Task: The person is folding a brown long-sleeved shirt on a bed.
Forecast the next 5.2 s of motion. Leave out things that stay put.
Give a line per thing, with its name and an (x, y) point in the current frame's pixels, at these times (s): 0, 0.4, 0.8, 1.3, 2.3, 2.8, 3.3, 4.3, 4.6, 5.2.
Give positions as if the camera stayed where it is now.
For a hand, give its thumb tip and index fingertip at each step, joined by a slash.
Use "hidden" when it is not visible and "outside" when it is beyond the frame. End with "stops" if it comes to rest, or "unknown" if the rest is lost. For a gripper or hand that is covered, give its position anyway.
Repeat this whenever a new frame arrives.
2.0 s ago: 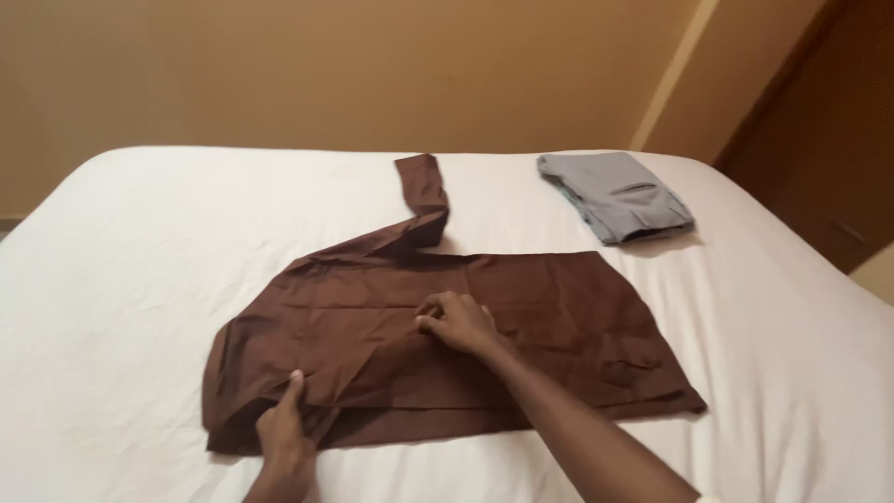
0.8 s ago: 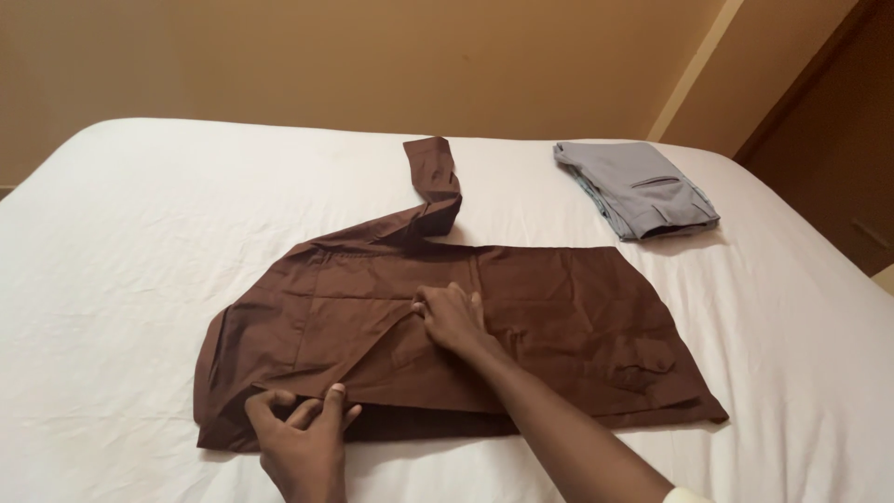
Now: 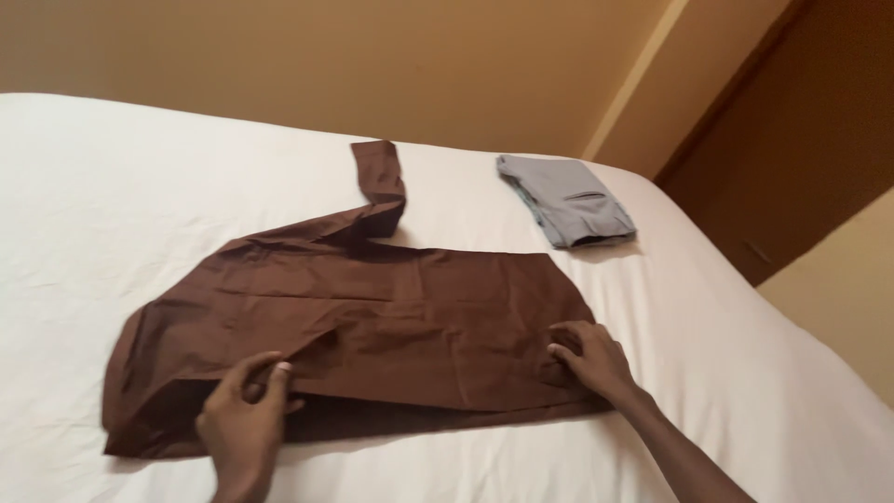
brown long-sleeved shirt: (377, 338) (380, 337) (371, 342) (374, 340) (381, 341) (379, 340) (383, 336) (393, 327) (395, 328) (408, 329)
left hand: (284, 365)/(277, 355) (265, 350)/(262, 344) (229, 335)/(232, 333) (250, 343)/(249, 338) (246, 344)/(251, 341) (232, 359)/(239, 352) (202, 345)/(238, 340) (244, 334)/(249, 329) (243, 344)/(245, 336) (252, 338)/(255, 332)
right hand: (553, 344)/(555, 329) (548, 344)/(553, 336) (554, 320)/(548, 320) (444, 323)/(450, 312) (489, 352)/(480, 339) (543, 345)/(552, 353) (584, 292)/(566, 271) (551, 146)/(527, 147) (548, 180)/(525, 172) (567, 138)/(534, 148)

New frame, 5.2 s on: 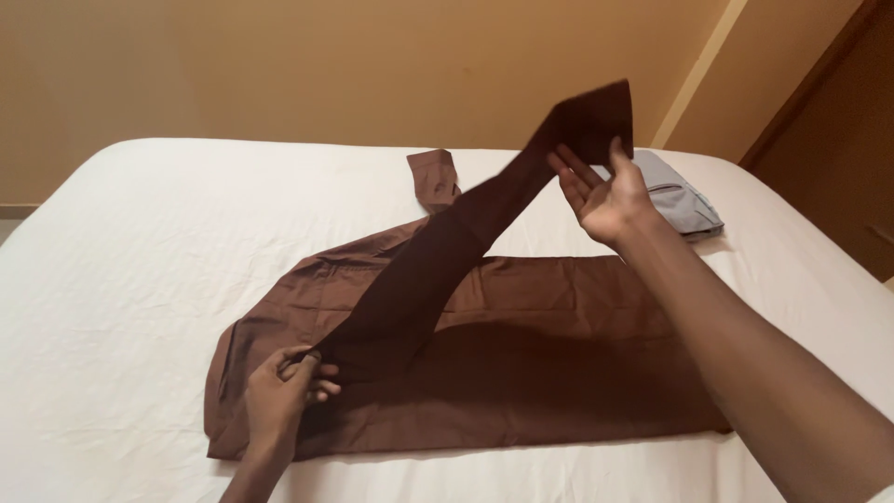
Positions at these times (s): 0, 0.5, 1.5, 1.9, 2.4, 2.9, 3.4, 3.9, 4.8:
brown long-sleeved shirt: (458, 345) (451, 343) (442, 340) (440, 346) (446, 343) (447, 345) (447, 349) stops
left hand: (311, 355)/(314, 348) (320, 353)/(315, 350) (310, 404)/(310, 380) (309, 417)/(307, 398) (320, 405)/(311, 400) (323, 405)/(312, 400) (311, 397)/(303, 391) (318, 402)/(311, 391) (378, 414)/(385, 366)
right hand: (621, 138)/(586, 150) (606, 121)/(589, 137) (659, 291)/(610, 285) (623, 336)/(625, 305) (587, 343)/(592, 323) (616, 357)/(648, 331) (612, 363)/(644, 358) (634, 367)/(653, 357) (510, 371)/(508, 353)

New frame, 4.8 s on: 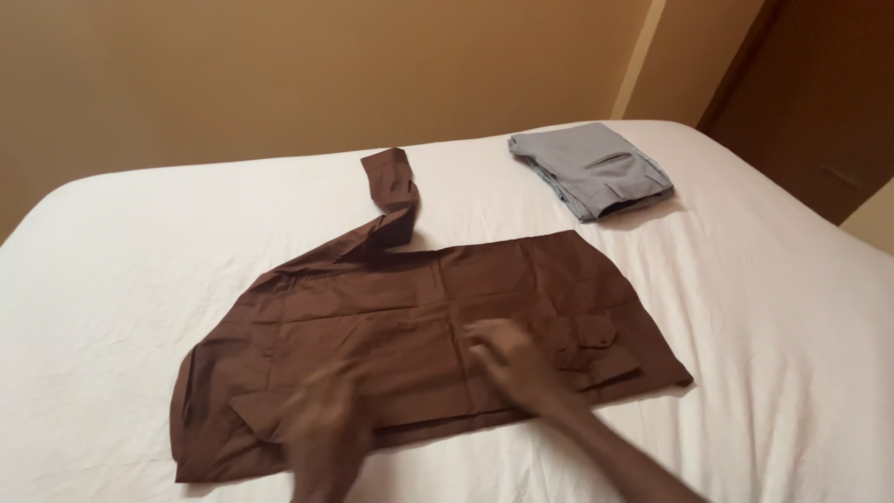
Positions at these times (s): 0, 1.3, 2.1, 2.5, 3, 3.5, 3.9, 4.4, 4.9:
left hand: (351, 412)/(351, 364) (318, 382)/(313, 342) (353, 386)/(344, 338) (302, 395)/(309, 352) (348, 378)/(345, 330) (417, 376)/(409, 331) (334, 380)/(331, 339) (417, 382)/(406, 337) (354, 397)/(354, 353)
right hand: (474, 350)/(471, 332) (539, 362)/(562, 313) (531, 360)/(546, 309) (534, 357)/(549, 308) (527, 353)/(543, 305) (433, 383)/(440, 328) (528, 346)/(540, 302) (430, 393)/(437, 339) (522, 364)/(537, 312)

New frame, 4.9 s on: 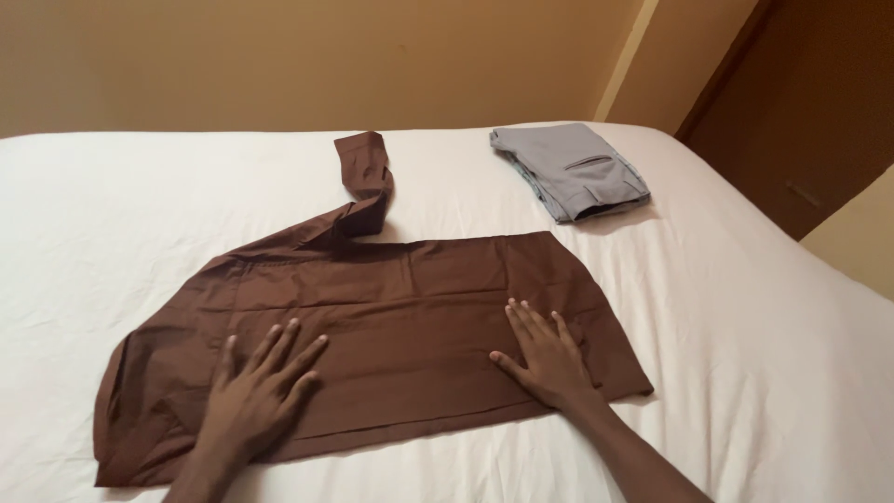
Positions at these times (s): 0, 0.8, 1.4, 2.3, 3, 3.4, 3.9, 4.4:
left hand: (318, 383)/(321, 338) (372, 371)/(371, 327) (364, 378)/(347, 322) (259, 400)/(268, 353) (349, 388)/(341, 338) (351, 391)/(344, 341) (183, 385)/(156, 366) (132, 443)/(103, 448)
right hand: (493, 357)/(512, 306) (379, 378)/(387, 325) (472, 367)/(493, 313) (472, 363)/(492, 311) (365, 395)/(375, 338) (473, 373)/(485, 318) (635, 338)/(654, 337) (611, 358)/(628, 364)

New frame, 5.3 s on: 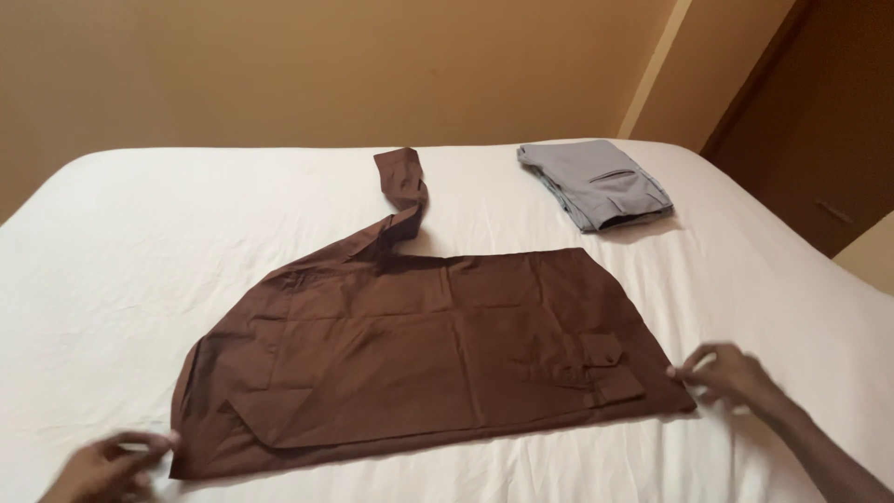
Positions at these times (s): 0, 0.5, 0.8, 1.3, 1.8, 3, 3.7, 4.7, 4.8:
brown long-sleeved shirt: (422, 349) (422, 349) (430, 355) (418, 356) (415, 365) (425, 379) (422, 374) (414, 381) (414, 381)
left hand: (160, 445)/(156, 446) (285, 274)/(280, 262) (283, 275)/(270, 274) (258, 281)/(246, 264) (233, 329)/(226, 325) (232, 345)/(226, 325) (222, 316)/(206, 318) (272, 319)/(275, 328) (295, 324)/(291, 319)
right hand: (670, 376)/(687, 382) (575, 268)/(577, 263) (578, 258)/(577, 253) (588, 251)/(586, 250) (601, 293)/(598, 289) (628, 337)/(634, 329) (573, 295)/(571, 297) (530, 324)/(532, 294) (467, 301)/(464, 283)

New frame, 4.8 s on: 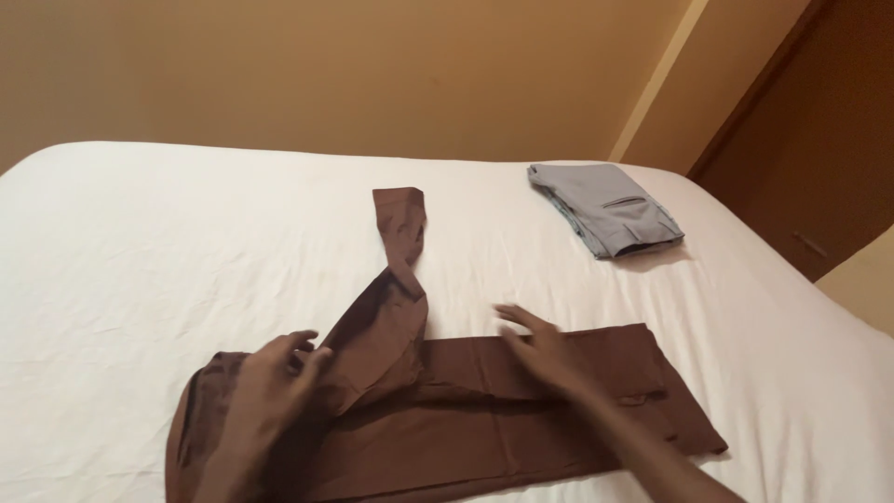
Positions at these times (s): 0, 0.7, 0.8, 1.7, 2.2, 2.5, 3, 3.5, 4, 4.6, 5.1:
left hand: (323, 348)/(316, 341) (357, 385)/(345, 383) (381, 408)/(371, 415) (395, 460)/(393, 449) (326, 386)/(323, 342) (315, 387)/(319, 343) (316, 388)/(318, 347) (310, 378)/(310, 344) (315, 365)/(303, 330) (344, 391)/(341, 348) (343, 394)/(344, 349)
right hand: (500, 329)/(495, 309) (470, 338)/(464, 356) (442, 336)/(445, 336) (493, 386)/(478, 388) (458, 395)/(445, 370) (552, 359)/(540, 328) (623, 327)/(622, 324) (536, 361)/(523, 334) (584, 345)/(582, 313) (632, 365)/(635, 338) (477, 421)/(459, 374)

